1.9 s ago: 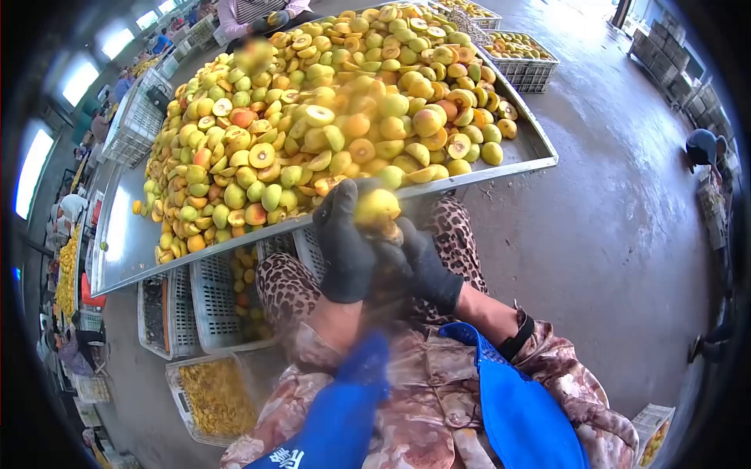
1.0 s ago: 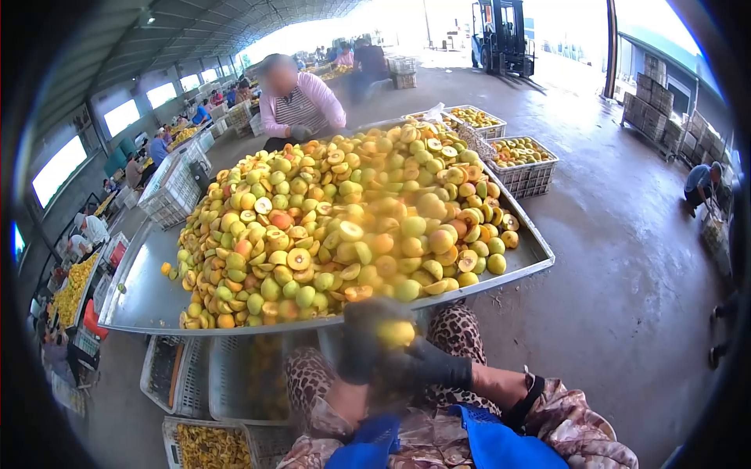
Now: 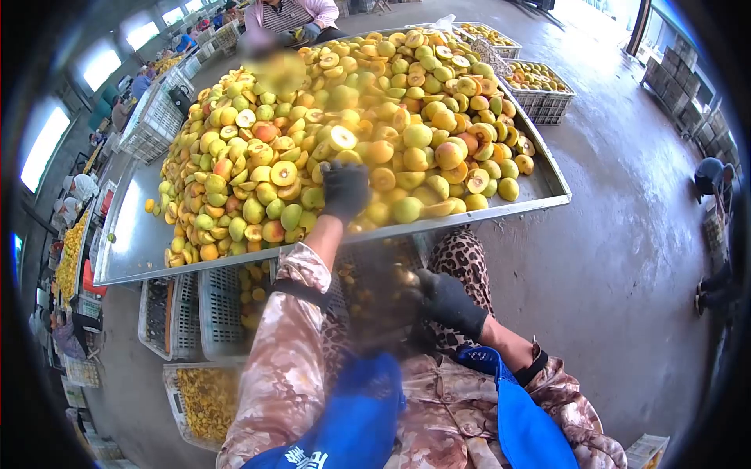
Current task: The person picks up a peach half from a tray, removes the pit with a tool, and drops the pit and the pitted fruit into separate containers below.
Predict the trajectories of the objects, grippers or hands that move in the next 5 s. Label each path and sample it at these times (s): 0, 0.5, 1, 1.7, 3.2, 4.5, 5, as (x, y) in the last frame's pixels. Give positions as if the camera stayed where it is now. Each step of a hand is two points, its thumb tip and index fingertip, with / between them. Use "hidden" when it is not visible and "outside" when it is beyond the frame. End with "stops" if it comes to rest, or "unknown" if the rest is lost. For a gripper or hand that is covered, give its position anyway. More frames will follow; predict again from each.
metal pitting tool: (408, 278) (413, 247) (411, 245) (396, 262) (418, 264) (399, 258) (387, 280)
orange-yellow peach half: hidden (370, 201) (398, 231) (396, 242) hidden hidden hidden
yellow-green peach half: hidden hidden hidden hidden (341, 184) (387, 246) (383, 289)
left hand: (367, 193)/(360, 174) (369, 204)/(374, 180) (365, 219)/(393, 206) (374, 222)/(398, 234) (328, 175)/(345, 166) (356, 224)/(387, 226) (364, 248)/(386, 274)
right hand: (404, 291)/(413, 286) (409, 263)/(414, 256) (402, 257)/(408, 246) (392, 279)/(383, 278) (410, 281)/(421, 270) (392, 274)/(397, 262) (383, 314)/(368, 298)

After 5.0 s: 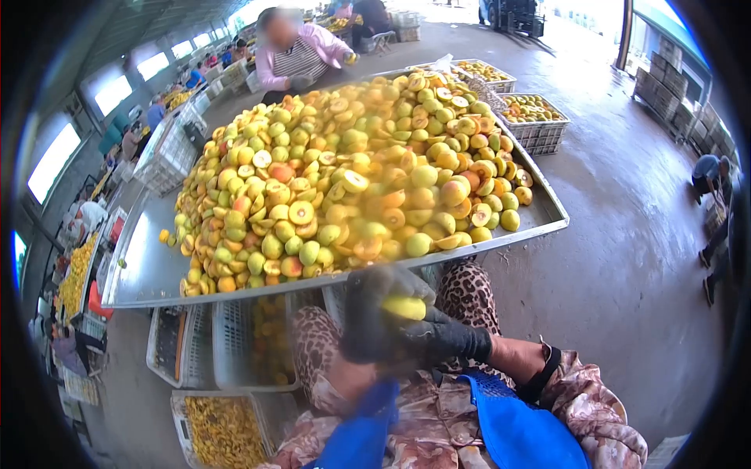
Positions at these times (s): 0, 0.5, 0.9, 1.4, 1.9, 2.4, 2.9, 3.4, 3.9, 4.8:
metal pitting tool: (402, 307) (392, 324) (420, 310) (396, 256) (404, 259) (421, 287) (406, 292) (390, 297) (375, 302) hidden
large pale yellow peach half: (354, 181) (354, 181) (361, 183) (381, 237) (390, 248) (412, 272) (409, 270) (418, 308) (309, 305) hidden
left hand: (387, 271)/(405, 295) (261, 259)/(267, 255) (365, 183)/(351, 174) (374, 245)/(374, 224) (367, 248)/(384, 229) (383, 258)/(408, 252) (390, 267)/(399, 246) (384, 266)/(415, 285) (273, 295)/(300, 285) (270, 344)/(261, 341)
right hand: (401, 335)/(386, 322) (388, 340)/(383, 325) (418, 322)/(423, 310) (390, 270)/(395, 271) (395, 277)/(397, 276) (414, 296)/(418, 276) (418, 299)/(424, 288) (400, 328)/(392, 322) (379, 323)/(370, 305) (401, 304)/(404, 313)

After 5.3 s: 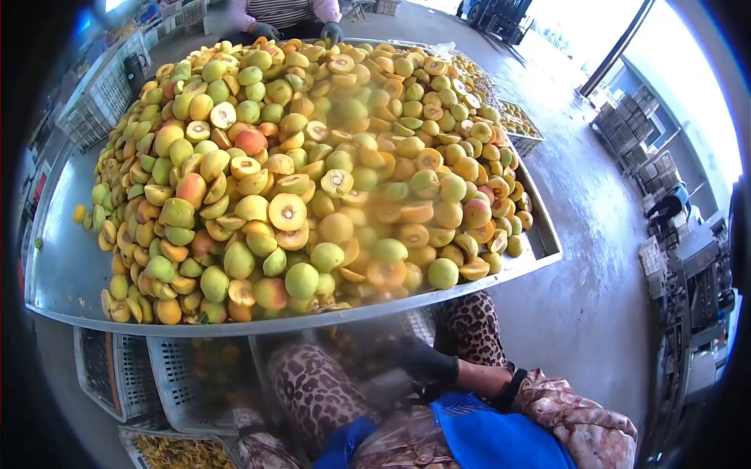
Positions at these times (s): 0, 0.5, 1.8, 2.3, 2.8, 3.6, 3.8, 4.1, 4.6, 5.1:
metal pitting tool: hidden hidden (487, 318) (488, 345) (513, 351) (473, 357) (505, 365) (474, 369) (434, 371) (480, 358)
yellow peach half: hidden hidden (503, 317) (504, 337) (533, 342) (518, 352) (500, 350) (556, 378) (284, 370) hidden
left hand: (252, 370)/(241, 366) (395, 213)/(399, 184) (501, 314)/(499, 290) (493, 324)/(500, 313) (530, 321)/(535, 323) (524, 336)/(523, 323) (501, 337)/(500, 331) (574, 362)/(546, 367) (266, 350)/(265, 333) (430, 216)/(419, 203)
right hand: (393, 366)/(378, 345) (411, 358)/(409, 345) (486, 337)/(472, 325) (480, 361)/(490, 307) (511, 370)/(504, 339) (481, 369)/(461, 348) (514, 381)/(482, 376) (511, 405)/(493, 388) (442, 404)/(438, 388) (480, 368)/(467, 360)

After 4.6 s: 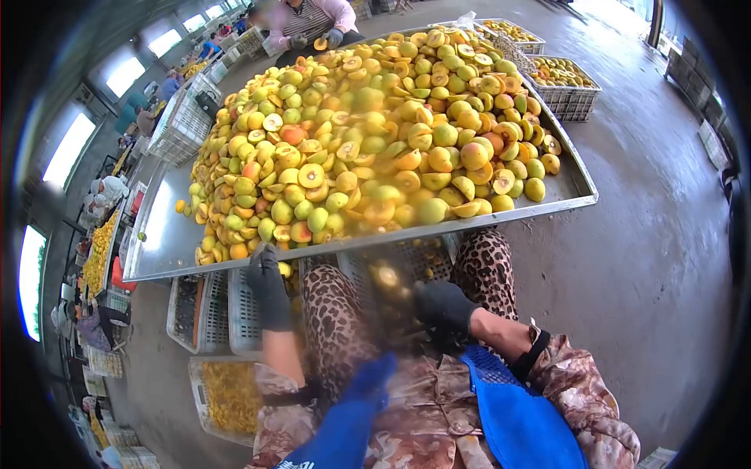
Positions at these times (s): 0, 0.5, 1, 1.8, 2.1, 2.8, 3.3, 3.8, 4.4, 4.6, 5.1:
metal pitting tool: (399, 291) (439, 283) (418, 233) (419, 280) (428, 298) (373, 322) (428, 288) (455, 255) (454, 246) (435, 271) (420, 289)
orange-yellow peach half: hidden hidden (391, 241) (406, 266) (428, 286) (297, 278) hidden hidden hidden hidden hidden
orange-red peach half: (379, 212) (379, 212) (379, 212) (379, 212) (379, 212) (379, 212) (390, 194) (400, 221) (415, 261) (422, 263) (409, 275)
left hand: (267, 248)/(277, 246) (421, 163)/(411, 154) (365, 242)/(386, 230) (374, 242)/(408, 243) (420, 263)/(432, 272) (262, 259)/(288, 261) (404, 208)/(390, 198) (391, 219)/(389, 213) (392, 248)/(410, 239) (414, 253)/(418, 243) (387, 245)/(403, 257)
right hand: (401, 325)/(406, 312) (431, 289)/(430, 285) (403, 244)/(397, 239) (411, 297)/(415, 278) (415, 310)/(409, 300) (372, 340)/(368, 315) (422, 301)/(432, 291) (435, 272)/(435, 270) (446, 250)/(439, 254) (431, 282)/(433, 285) (412, 299)/(408, 302)

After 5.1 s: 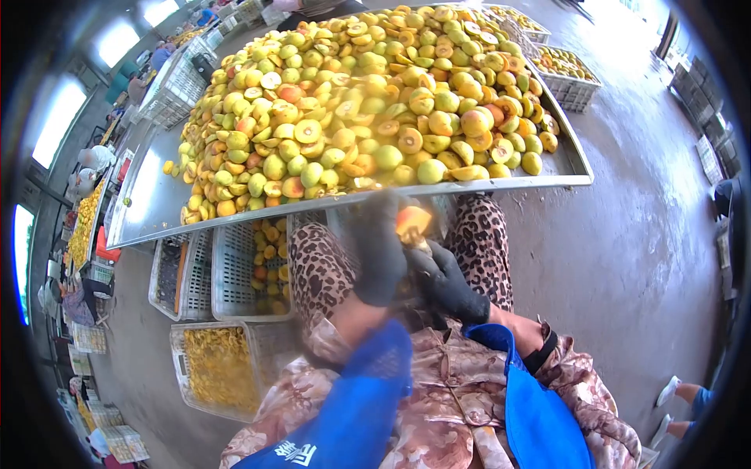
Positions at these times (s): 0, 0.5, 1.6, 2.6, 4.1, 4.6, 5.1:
metal pitting tool: (419, 244) (376, 281) (401, 214) (410, 249) (399, 239) (370, 226) (378, 220)
orange-red peach half: (412, 223) (323, 232) hidden hidden hidden hidden hidden
yellow peach half: hidden hidden (385, 201) (401, 231) hidden hidden hidden
yellow-green peach half: hidden hidden hidden hidden (314, 167) (345, 217) (361, 213)
left hand: (389, 193)/(403, 208) (298, 199)/(323, 202) (359, 191)/(382, 180) (381, 210)/(405, 224) (321, 170)/(318, 153) (315, 202)/(346, 186) (319, 201)/(362, 184)
right hand: (410, 253)/(405, 258) (372, 300)/(363, 287) (389, 226)/(389, 214) (395, 260)/(386, 254) (389, 251)/(386, 258) (358, 242)/(369, 237) (361, 238)/(374, 224)

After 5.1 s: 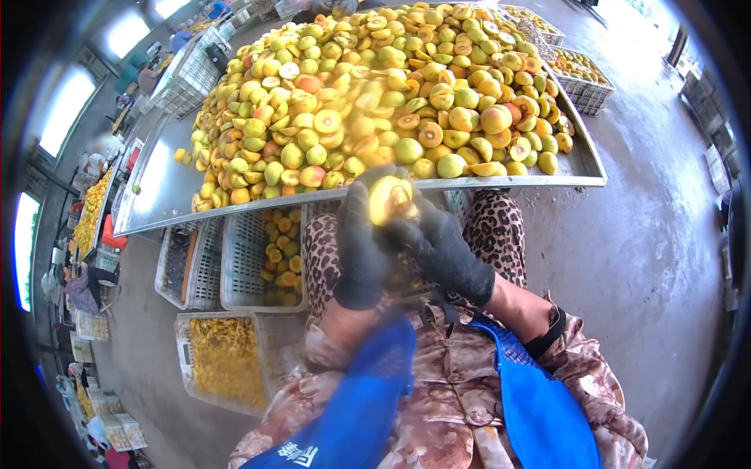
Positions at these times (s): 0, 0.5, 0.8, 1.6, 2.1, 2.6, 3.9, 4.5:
metal pitting tool: (406, 209) (411, 235) (409, 240) (404, 273) (413, 252) (417, 190) (468, 161) (431, 207)
yellow-green peach half: (391, 199) (407, 211) (416, 217) (387, 243) hidden hidden hidden hidden
orange peach half: hidden hidden hidden hidden hidden (377, 146) (425, 193) (420, 191)
left hand: (349, 185)/(392, 171) (372, 191)/(398, 197) (388, 189)/(417, 202) (348, 203)/(384, 227) (369, 118)/(359, 111) (347, 133)/(371, 126) (407, 171)/(431, 168) (386, 168)/(418, 164)
right hand: (390, 225)/(400, 213) (400, 245)/(397, 231) (396, 246)/(385, 235) (391, 292)/(375, 263) (409, 271)/(414, 258) (404, 196)/(403, 195) (450, 173)/(461, 171) (417, 223)/(413, 211)

